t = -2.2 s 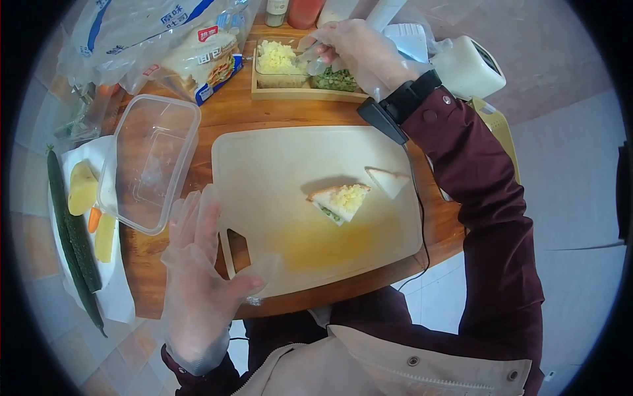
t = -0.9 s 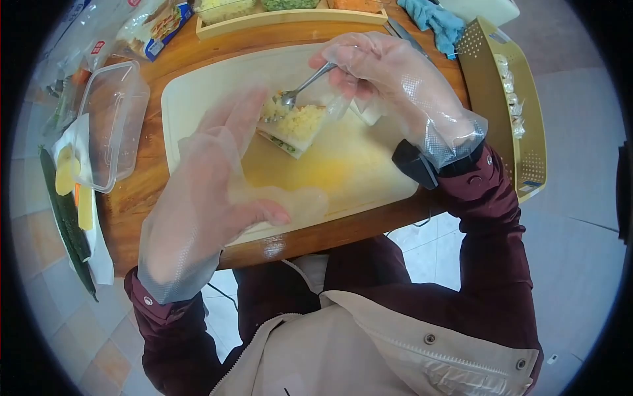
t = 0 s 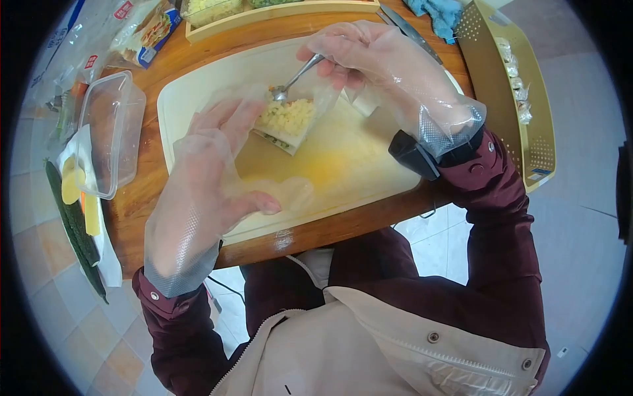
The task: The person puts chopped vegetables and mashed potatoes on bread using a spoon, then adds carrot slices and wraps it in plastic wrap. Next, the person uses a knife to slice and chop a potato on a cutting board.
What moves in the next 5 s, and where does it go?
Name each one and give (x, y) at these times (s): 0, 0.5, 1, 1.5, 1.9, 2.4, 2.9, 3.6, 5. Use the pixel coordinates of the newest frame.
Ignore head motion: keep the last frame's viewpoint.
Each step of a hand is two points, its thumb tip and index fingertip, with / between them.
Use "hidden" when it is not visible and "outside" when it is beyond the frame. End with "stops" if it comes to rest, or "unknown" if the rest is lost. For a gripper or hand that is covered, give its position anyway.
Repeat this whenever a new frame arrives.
small metal spoon: (296, 78) (297, 77) (299, 76) (294, 77) (303, 80) (305, 80) (303, 78) (327, 85) outside
left hand: (275, 212)/(258, 95) (282, 198)/(264, 89) (286, 199)/(262, 99) (270, 199)/(254, 96) (280, 207)/(260, 102) (296, 205)/(266, 100) (290, 218)/(257, 99) (283, 242)/(259, 96) (257, 256)/(200, 107)
right hand: (319, 42)/(303, 66) (319, 42)/(305, 65) (320, 42)/(304, 60) (324, 40)/(309, 63) (332, 49)/(315, 65) (335, 47)/(318, 64) (347, 47)/(328, 61) (370, 49)/(348, 59) outside

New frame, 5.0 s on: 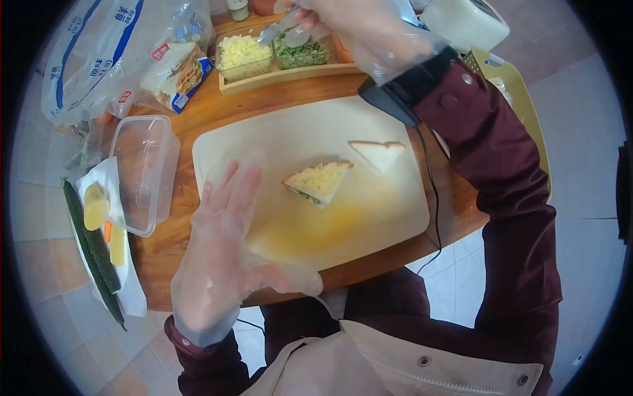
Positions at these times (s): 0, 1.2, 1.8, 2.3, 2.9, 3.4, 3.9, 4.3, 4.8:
small metal spoon: (279, 24) (349, 157) (360, 161) (362, 163) (364, 160) (361, 160) (361, 152) (356, 161) (363, 159)
left hand: (302, 293)/(249, 166) (319, 292)/(264, 175) (351, 266)/(320, 165) (351, 264)/(320, 171) (351, 263)/(317, 170) (350, 264)/(316, 172) (331, 274)/(282, 158) (339, 280)/(290, 158) (342, 268)/(303, 181)
right hand: outside/(284, 5) (386, 128)/(364, 143) (392, 142)/(369, 153) (391, 145)/(366, 153) (394, 144)/(368, 150) (394, 144)/(368, 149) (406, 134)/(377, 138) (399, 143)/(371, 143) (407, 140)/(377, 145)

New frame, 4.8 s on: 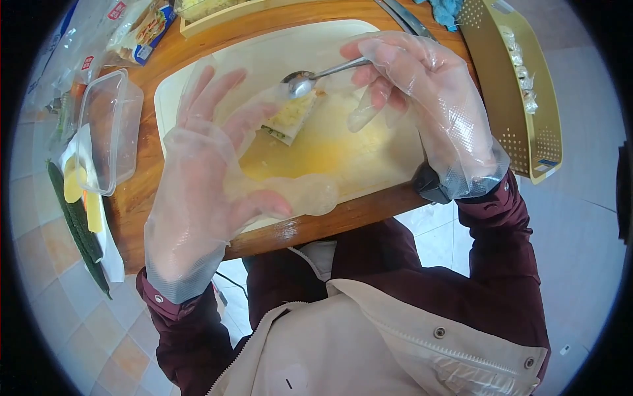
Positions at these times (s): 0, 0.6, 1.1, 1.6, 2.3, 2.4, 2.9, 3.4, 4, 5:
small metal spoon: (322, 73) (325, 68) (329, 71) (317, 77) (313, 84) (312, 90) (306, 81) (291, 77) (307, 55) (282, 166)
left hand: (302, 217)/(257, 111) (284, 222)/(240, 89) unknown
right hand: (379, 44)/(345, 59) (381, 55)/(351, 55) (380, 63)/(353, 60) (375, 68)/(345, 67) (370, 38)/(342, 62) (363, 49)/(338, 72) (352, 46)/(336, 64) (330, 32)/(318, 54) (356, 9)/(339, 40) (324, 157)/(310, 160)

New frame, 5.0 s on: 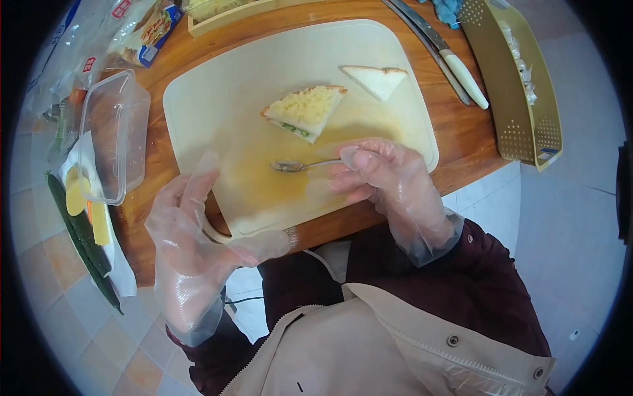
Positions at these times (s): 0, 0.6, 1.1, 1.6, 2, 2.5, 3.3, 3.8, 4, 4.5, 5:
small metal spoon: (309, 164) (318, 152) (313, 154) (313, 154) (317, 148) (341, 89) (304, 80) (327, 56) (332, 86) (345, 85) (349, 85)
left hand: (265, 261)/(206, 176) (258, 266)/(196, 180) (264, 268)/(193, 185) (257, 273)/(195, 184) (256, 268)/(193, 184) (238, 277)/(170, 186) (222, 256)/(164, 177) (224, 256)/(164, 174) (238, 255)/(172, 163) (343, 199)/(330, 78) (329, 190)/(317, 86)
right hand: (353, 153)/(334, 157) (358, 172)/(347, 153) (355, 162)/(342, 150) (351, 173)/(344, 153) (354, 173)/(350, 152) (406, 98)/(385, 84) (331, 38)/(320, 41) (378, 20)/(356, 18) (397, 64)/(375, 55) (405, 72)/(384, 65) (418, 70)/(397, 66)

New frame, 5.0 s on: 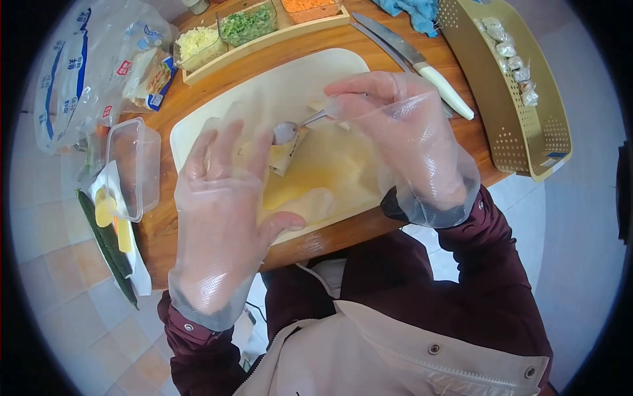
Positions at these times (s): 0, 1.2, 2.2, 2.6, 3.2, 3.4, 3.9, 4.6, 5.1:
small metal spoon: (305, 122) (209, 17) (212, 36) (214, 33) (214, 33) (214, 33) hidden hidden hidden
kitchen knife with white handle: (416, 61) (416, 61) (416, 61) (416, 61) (412, 60) (411, 59) (486, 100) (290, 216) (277, 220)
small peeled carrot piece: (116, 225) (116, 225) (116, 225) hidden hidden hidden (245, 221) stops
left hand: (288, 216)/(263, 133) (163, 245)/(159, 255) (106, 259)/(101, 244) (110, 242)/(120, 237) (91, 241)/(90, 234) (100, 278)/(112, 257) (242, 236)/(238, 206) (232, 265)/(214, 250) (245, 249)/(247, 232)
right hand: (343, 103)/(330, 101) outside (205, 30)/(215, 33) outside (448, 104)/(447, 80) (447, 97)/(444, 74) (464, 158)/(453, 116) (323, 245)/(289, 207) (325, 235)/(263, 216)

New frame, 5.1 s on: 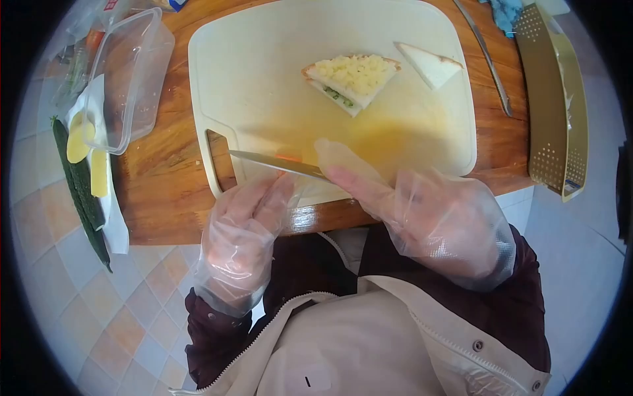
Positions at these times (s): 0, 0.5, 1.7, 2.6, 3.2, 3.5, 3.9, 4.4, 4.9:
kitchen knife with white handle: (315, 172) (312, 180) (303, 183) (318, 191) (317, 181) (314, 192) (315, 194) (313, 171) (309, 188)
left hand: (279, 207)/(289, 184) (277, 221)/(285, 186) (282, 197)/(287, 182) (281, 206)/(287, 197) (282, 207)/(285, 193) (280, 210)/(290, 191) (280, 211)/(291, 193) (282, 206)/(297, 181) (283, 206)/(294, 190)
right hand: (401, 204)/(336, 166) (406, 197)/(340, 153) (398, 198)/(332, 168) (419, 216)/(352, 174) (401, 204)/(348, 156) (414, 212)/(348, 174) (411, 213)/(349, 177) (389, 209)/(338, 160) (410, 211)/(347, 170)

